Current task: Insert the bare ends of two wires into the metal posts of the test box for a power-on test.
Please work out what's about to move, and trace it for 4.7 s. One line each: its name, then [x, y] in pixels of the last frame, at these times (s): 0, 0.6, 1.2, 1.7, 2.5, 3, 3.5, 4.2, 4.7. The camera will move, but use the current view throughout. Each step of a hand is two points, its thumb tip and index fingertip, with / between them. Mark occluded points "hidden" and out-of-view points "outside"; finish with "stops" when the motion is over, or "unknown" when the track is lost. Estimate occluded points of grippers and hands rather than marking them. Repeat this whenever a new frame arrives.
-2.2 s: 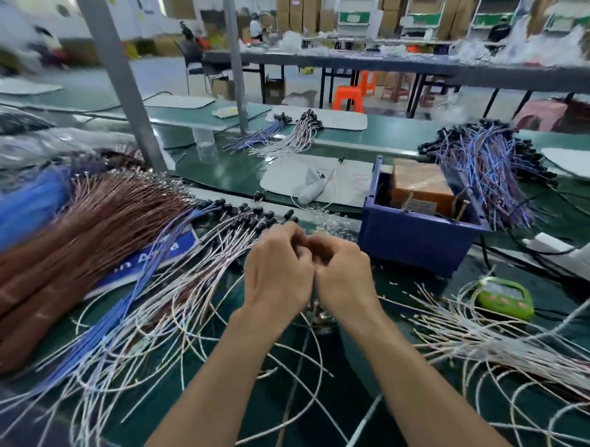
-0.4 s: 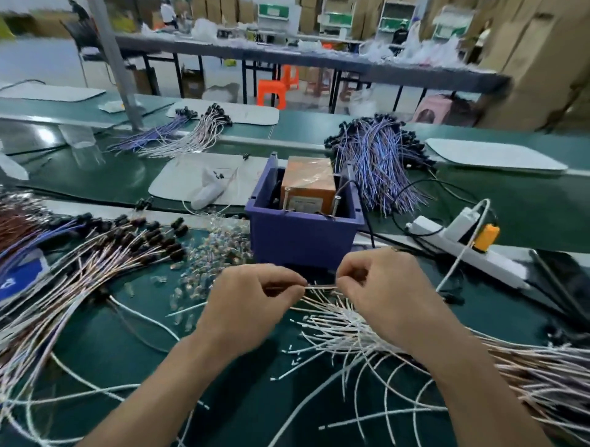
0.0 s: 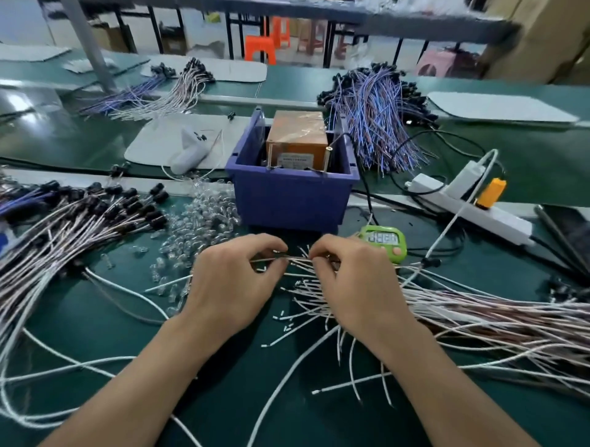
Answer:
white and brown wire pair with black socket: [300, 259] [291, 265] [307, 251] [323, 238] [310, 249] [333, 251] [324, 249] stops
left hand: [283, 260]/[286, 247] [295, 267]/[295, 228] [288, 258]/[293, 256] [255, 235]/[259, 223] [300, 241]/[311, 235] [270, 222]/[284, 251] [264, 206]/[273, 239] [260, 208]/[259, 239] [266, 209]/[265, 239]
right hand: [316, 255]/[306, 254] [301, 261]/[296, 269] [330, 249]/[322, 254] [343, 234]/[335, 241] [324, 241]/[315, 249] [350, 180]/[343, 192] [331, 188]/[339, 195] [342, 188]/[341, 188] [351, 171]/[348, 174]

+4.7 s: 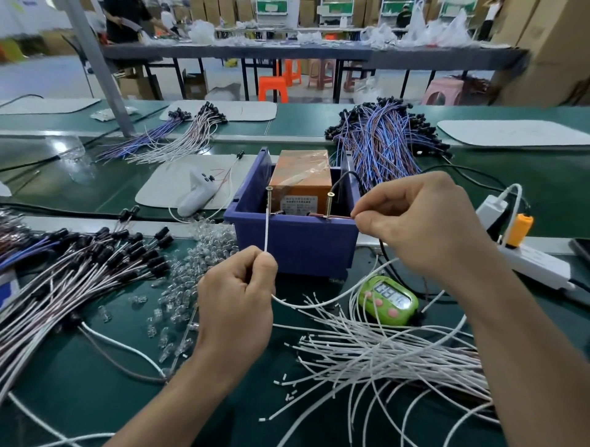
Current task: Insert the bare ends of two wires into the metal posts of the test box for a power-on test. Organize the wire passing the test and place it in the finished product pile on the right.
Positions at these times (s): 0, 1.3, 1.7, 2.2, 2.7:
white and brown wire pair with black socket: [327, 302] [368, 284] [444, 309] outside [566, 372]
left hand: [266, 259]/[265, 292] [244, 245]/[259, 266] [464, 376]/[471, 305] [432, 348]/[469, 360] [474, 387]/[474, 397]
right hand: [355, 217]/[352, 221] [409, 258]/[405, 276] [442, 302]/[447, 317] outside outside

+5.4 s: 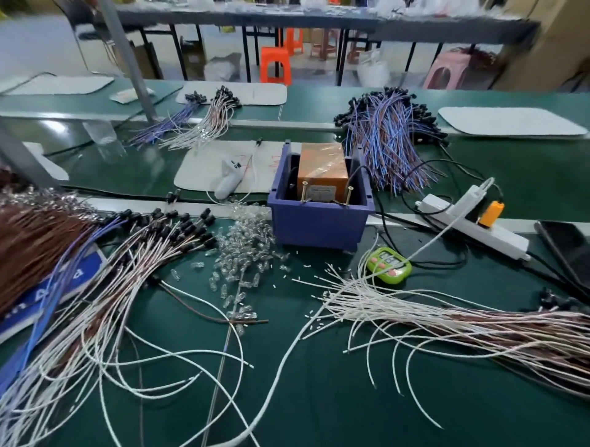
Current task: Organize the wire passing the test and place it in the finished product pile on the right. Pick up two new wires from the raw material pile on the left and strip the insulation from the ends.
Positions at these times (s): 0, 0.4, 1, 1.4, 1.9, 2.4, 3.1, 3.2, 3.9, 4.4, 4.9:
white and brown wire pair with black socket: hidden hidden hidden hidden [186, 240] [229, 243] [355, 277] [362, 274] [375, 278] [372, 271] [360, 274]

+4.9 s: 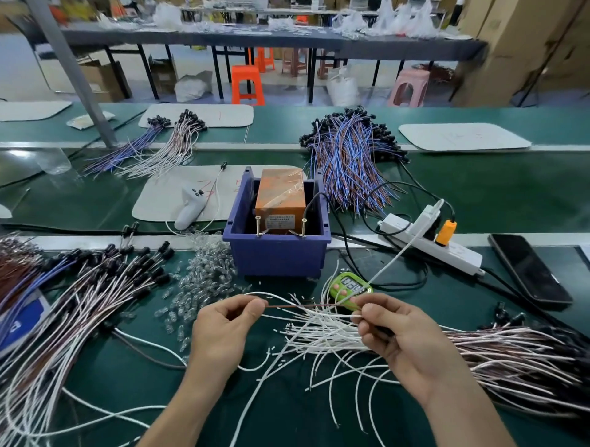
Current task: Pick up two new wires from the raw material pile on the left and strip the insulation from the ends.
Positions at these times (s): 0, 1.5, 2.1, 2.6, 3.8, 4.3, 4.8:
white and brown wire pair with black socket: [318, 310] [318, 305] [337, 305] [326, 296] [324, 292] [344, 285] [317, 269]
left hand: [263, 298]/[265, 296] [249, 315]/[253, 311] [224, 315]/[231, 298] [300, 324]/[307, 327] [217, 294]/[225, 276] [191, 293]/[200, 266] [266, 280]/[265, 258]
right hand: [357, 315]/[353, 307] [325, 288]/[316, 305] [344, 284]/[334, 297] [335, 275]/[327, 293] [342, 284]/[331, 302] [360, 274]/[351, 295] [333, 264]/[317, 271]

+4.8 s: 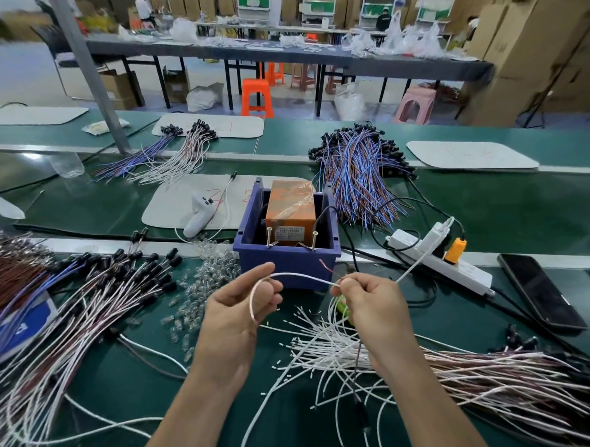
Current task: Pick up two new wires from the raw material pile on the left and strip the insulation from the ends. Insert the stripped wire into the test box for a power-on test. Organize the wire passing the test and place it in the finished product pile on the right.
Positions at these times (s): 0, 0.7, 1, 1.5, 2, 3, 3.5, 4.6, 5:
white and brown wire pair with black socket: [327, 283] [312, 297] [313, 288] [319, 282] [324, 281] [409, 332] [409, 309] [471, 354] hidden
left hand: [279, 293]/[276, 270] [259, 260]/[270, 288] [258, 271]/[260, 289] [260, 268]/[260, 289] [262, 267]/[265, 289] [391, 324]/[377, 284] [357, 301]/[377, 305] [410, 365]/[416, 327] [401, 348]/[400, 324]
right hand: [343, 278]/[327, 285] [319, 270]/[311, 262] [322, 263]/[321, 270] [330, 254]/[328, 262] [337, 249]/[334, 258] [369, 314]/[377, 330] [409, 343]/[407, 337] [566, 390]/[524, 339] [427, 391]/[419, 334]

